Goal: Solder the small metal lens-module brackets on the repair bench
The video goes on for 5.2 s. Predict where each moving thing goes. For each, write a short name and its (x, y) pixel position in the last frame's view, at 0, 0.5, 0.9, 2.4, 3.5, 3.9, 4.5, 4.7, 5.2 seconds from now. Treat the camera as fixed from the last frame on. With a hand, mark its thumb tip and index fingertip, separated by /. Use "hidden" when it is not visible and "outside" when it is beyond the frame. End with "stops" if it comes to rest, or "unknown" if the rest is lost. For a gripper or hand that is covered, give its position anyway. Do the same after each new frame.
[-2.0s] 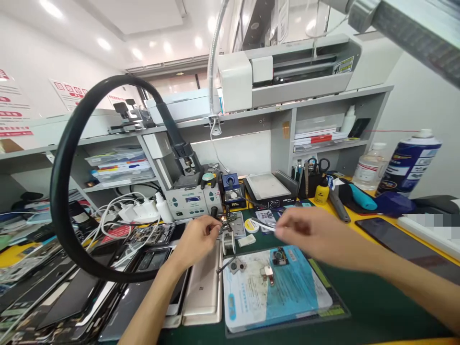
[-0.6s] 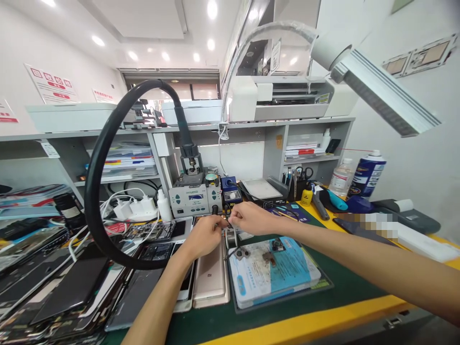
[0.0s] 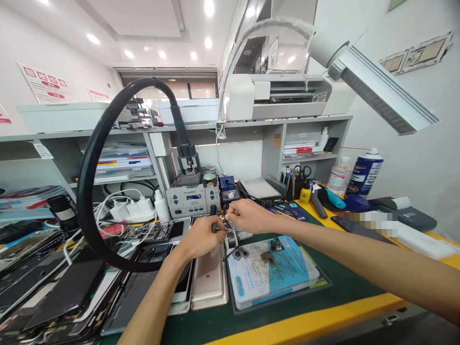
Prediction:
black soldering iron: hidden hidden hidden hidden hidden (237, 193) (249, 172) (279, 172) (281, 195)
left hand: (229, 233)/(226, 227) (230, 233)/(227, 227) (229, 232)/(225, 225) (227, 238)/(223, 230) (233, 219)/(231, 220) (231, 215)/(230, 213) (234, 217)/(232, 216) (235, 219)/(232, 220) (242, 222)/(239, 225)
right hand: (223, 222)/(224, 217) (220, 216)/(220, 207) (218, 212)/(218, 204) (220, 202)/(221, 198) (243, 211)/(244, 217) (228, 192)/(230, 186) (248, 170)/(248, 168) (281, 168)/(277, 170) (283, 190)/(285, 196)

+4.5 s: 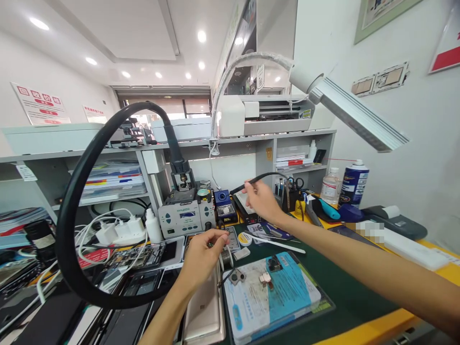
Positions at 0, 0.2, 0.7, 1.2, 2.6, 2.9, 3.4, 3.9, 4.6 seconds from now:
black soldering iron: (243, 187) (273, 187) (276, 210) (288, 228) (282, 236) stops
left hand: (230, 236)/(227, 234) (230, 237)/(228, 238) (237, 241)/(235, 244) (241, 250)/(242, 246) (241, 256)/(247, 256) (242, 255)/(247, 256) (242, 256)/(248, 256) (241, 255)/(247, 256) (242, 252)/(248, 256)
right hand: (242, 186)/(242, 183) (274, 182)/(270, 184) (278, 204)/(280, 211) (278, 223)/(281, 230) (275, 235)/(273, 237) stops

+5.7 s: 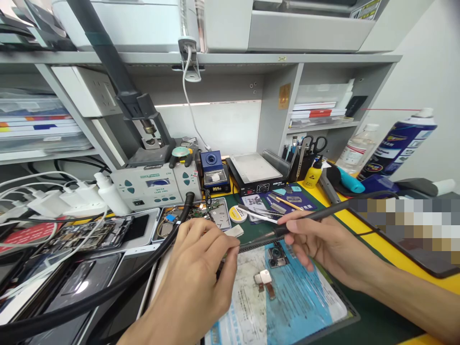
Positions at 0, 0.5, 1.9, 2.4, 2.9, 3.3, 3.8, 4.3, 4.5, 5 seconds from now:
black soldering iron: (296, 224) (295, 226) (294, 226) (294, 226) (294, 225) (294, 226) (298, 222) (329, 201) (338, 202) (327, 235)
left hand: (233, 246)/(241, 251) (233, 247)/(241, 252) (235, 247)/(243, 253) (235, 247)/(243, 252) (235, 247)/(243, 251) (235, 248)/(242, 252) (231, 245)/(241, 247) (232, 254)/(234, 245) (239, 259)/(240, 255) (270, 299)/(264, 301)
right hand: (286, 222)/(280, 224) (284, 222)/(279, 223) (283, 222)/(278, 223) (284, 223)/(279, 225) (283, 222)/(278, 225) (283, 223)/(278, 225) (285, 221)/(280, 222) (304, 200)/(310, 205) (312, 201)/(320, 208) (305, 243)/(307, 246)

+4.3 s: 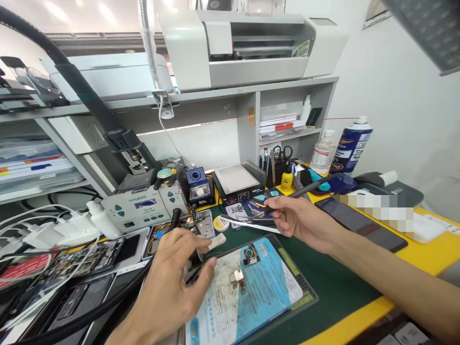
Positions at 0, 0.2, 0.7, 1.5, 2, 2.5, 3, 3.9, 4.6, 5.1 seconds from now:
black soldering iron: (284, 202) (289, 203) (280, 230) (278, 241) (279, 243) stops
left hand: (209, 258)/(211, 250) (212, 260)/(215, 258) (242, 292)/(236, 295) (236, 294)/(235, 294) (232, 290)/(232, 296) stops
right hand: (266, 204)/(271, 207) (271, 204)/(276, 209) (264, 239)/(267, 242) (263, 251)/(266, 250) (265, 253)/(264, 250) stops

